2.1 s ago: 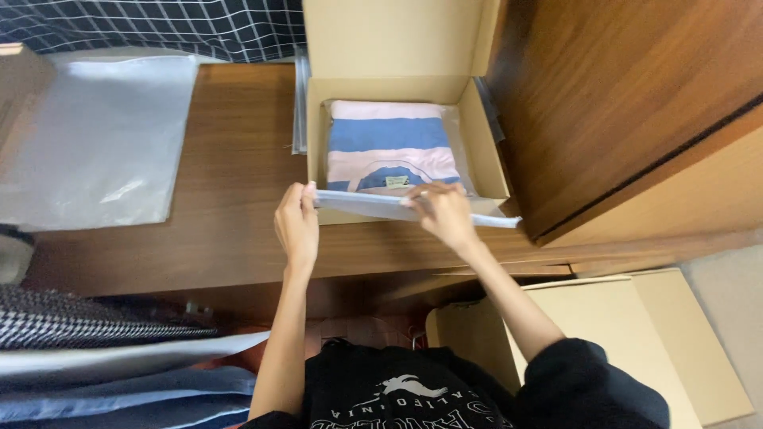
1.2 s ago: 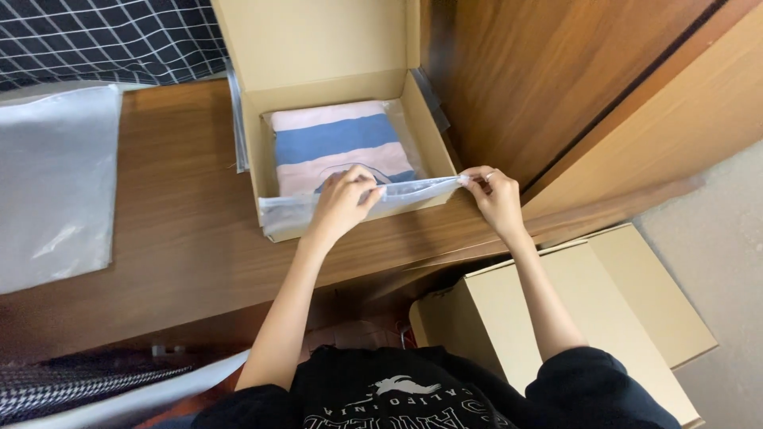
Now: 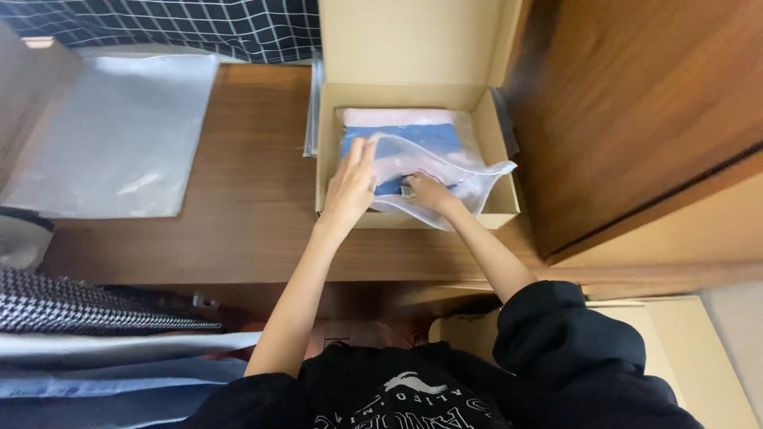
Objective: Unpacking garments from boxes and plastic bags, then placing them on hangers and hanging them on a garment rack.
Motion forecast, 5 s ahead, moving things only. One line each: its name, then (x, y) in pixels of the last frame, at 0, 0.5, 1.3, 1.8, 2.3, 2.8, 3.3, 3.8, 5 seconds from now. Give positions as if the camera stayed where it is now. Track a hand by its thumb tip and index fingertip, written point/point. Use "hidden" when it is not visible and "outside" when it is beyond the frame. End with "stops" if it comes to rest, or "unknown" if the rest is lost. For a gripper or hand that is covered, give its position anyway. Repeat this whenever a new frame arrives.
clear plastic zip bag: (417, 169) (406, 167) (430, 166) (500, 138) (478, 129) (423, 77) (430, 101) (408, 138) (392, 248)
pink and blue striped shirt: (403, 149) (400, 145) (410, 147) (444, 128) (471, 132) (577, 106) (691, 103) (611, 185) (227, 403)
left hand: (370, 181)/(379, 136) (353, 176)/(337, 145) (316, 136)/(328, 134) (356, 58)/(341, 63) (360, 87)/(362, 89) (338, 84)/(326, 87) (355, 95)/(337, 93) (365, 98)/(340, 78) (159, 388)/(189, 303)
right hand: (404, 204)/(402, 184) (382, 204)/(384, 174) (424, 124)/(433, 109) (483, 94)/(495, 74) (549, 104)/(554, 92) (638, 126)/(630, 114) outside/(758, 127) (678, 132)/(670, 138) (172, 391)/(171, 359)

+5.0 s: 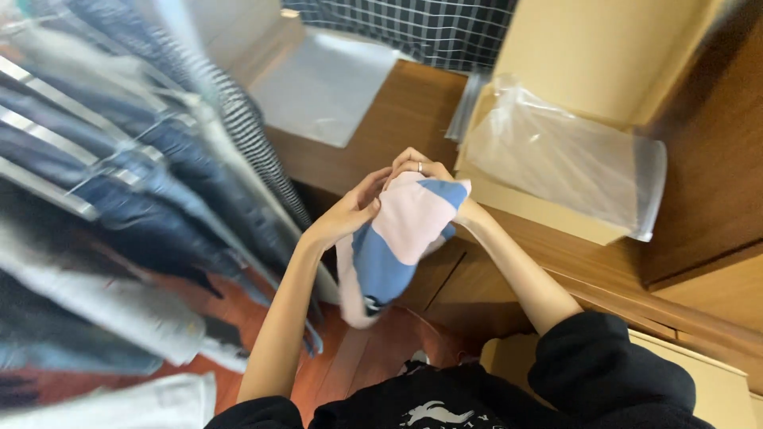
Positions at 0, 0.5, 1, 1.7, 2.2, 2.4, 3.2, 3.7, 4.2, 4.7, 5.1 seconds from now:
pink and blue striped shirt: (399, 238) (297, 357) outside outside outside outside outside outside outside outside outside
left hand: (381, 198)/(395, 169) (296, 310)/(268, 299) outside outside outside outside outside outside outside outside outside
right hand: (416, 182)/(388, 188) (267, 289)/(251, 299) (192, 422)/(200, 387) outside outside outside (154, 413)/(163, 375) outside outside outside outside

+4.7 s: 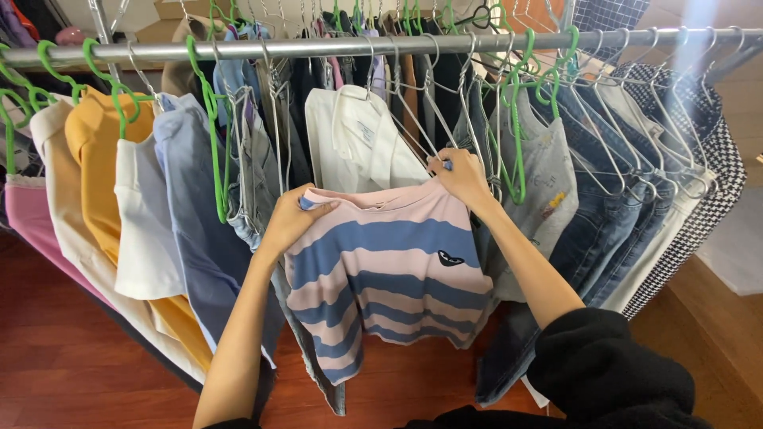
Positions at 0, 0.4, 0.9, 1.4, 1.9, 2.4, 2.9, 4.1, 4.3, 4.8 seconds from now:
pink and blue striped shirt: (384, 272) (394, 280) (422, 319) (402, 349) (394, 339) (414, 343) (424, 344) (496, 352) (515, 365) (575, 404)
silver wire hanger: (411, 119) (422, 114) (448, 147) (476, 217) (487, 219) (483, 232) (490, 246) (543, 284) (559, 292) (599, 320)
left hand: (340, 205)/(317, 209) (351, 200)/(335, 216) (407, 187)/(413, 201) (432, 224)/(426, 246) (451, 248)/(438, 273) (464, 242)/(455, 271) (469, 234)/(456, 276) (472, 276)/(469, 288) (483, 283)/(476, 302) (468, 322)/(478, 310)
right hand: (432, 163)/(431, 164) (452, 169)/(452, 180) (504, 231)/(510, 255) (523, 226)/(495, 241) (539, 226)/(522, 265) (540, 228)/(525, 272) (532, 238)/(521, 282) (578, 259)/(600, 293) (599, 273)/(621, 306) (632, 306)/(660, 335)

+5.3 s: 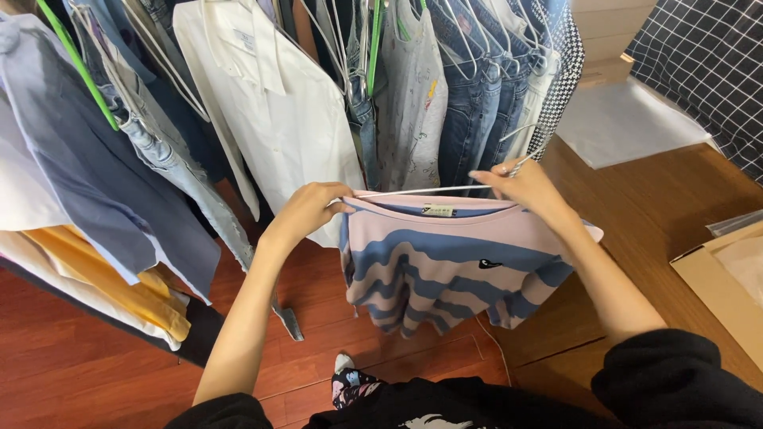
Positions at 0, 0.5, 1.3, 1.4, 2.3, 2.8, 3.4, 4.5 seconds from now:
pink and blue striped shirt: (453, 262) (399, 277) (278, 300) (263, 305) (165, 262) (177, 212) (188, 236) (188, 236)
silver wire hanger: (471, 203) (400, 222) (223, 234) (199, 241) (42, 95) (35, 33) stops
green plastic hanger: (81, 66) (81, 66) (81, 66) (81, 66) (81, 66) (81, 66) (81, 66) (105, 46)
light blue ripped jeans on a hanger: (191, 185) (191, 185) (191, 185) (191, 185) (191, 185) (191, 185) (159, 162) (189, 144)
left hand: (351, 211)/(354, 207) (342, 221)/(339, 197) (179, 211)/(229, 226) (143, 213)/(204, 232) (34, 91)/(65, 103) (25, 22)/(52, 36) (72, 36)/(62, 57) (103, 38)/(109, 59)
right hand: (476, 176)/(499, 198) (396, 205)/(397, 210) (193, 223)/(196, 195) (162, 221)/(167, 192) (77, 71)/(71, 46) (68, 47)/(63, 41) (95, 32)/(94, 16) (164, 36)/(173, 31)

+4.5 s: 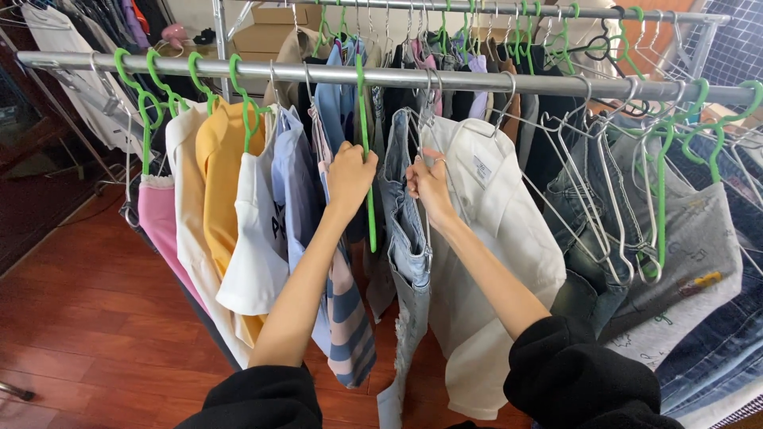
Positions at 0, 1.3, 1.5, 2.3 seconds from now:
green plastic hanger: (366, 161) (322, 265) (336, 303) (305, 397)
light blue ripped jeans on a hanger: (408, 268) (358, 366) stops
silver wire hanger: (507, 161) (507, 161) (507, 161) (390, 175)
left hand: (368, 154)/(365, 171) (333, 249)/(329, 280) (353, 295)/(345, 333) (321, 371)/outside
right hand: (418, 160)/(422, 152) (399, 224)/(392, 210) (435, 246)/(437, 228) (388, 249)/(394, 217)

